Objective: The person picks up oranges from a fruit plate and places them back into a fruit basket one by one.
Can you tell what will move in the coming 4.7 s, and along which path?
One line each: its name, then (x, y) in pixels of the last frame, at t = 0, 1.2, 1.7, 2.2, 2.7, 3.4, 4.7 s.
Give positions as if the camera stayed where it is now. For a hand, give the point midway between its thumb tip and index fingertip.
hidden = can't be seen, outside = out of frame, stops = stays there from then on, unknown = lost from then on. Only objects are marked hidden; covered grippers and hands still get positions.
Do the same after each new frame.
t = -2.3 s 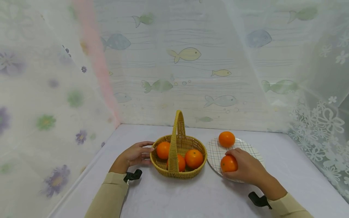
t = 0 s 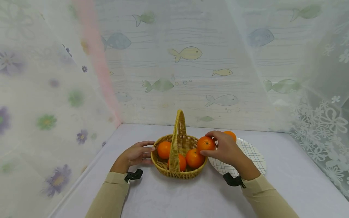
orange: (206, 145) (192, 142) (189, 143) (188, 144) (186, 147) stops
right hand: (201, 145) (187, 141) (186, 142) (186, 143) (185, 144) (187, 143) (226, 135)

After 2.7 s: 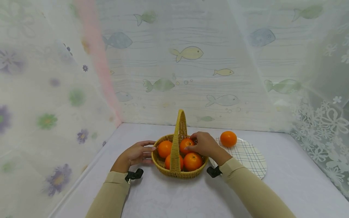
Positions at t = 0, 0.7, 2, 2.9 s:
right hand: (186, 144) (187, 143) (227, 135) (228, 137)

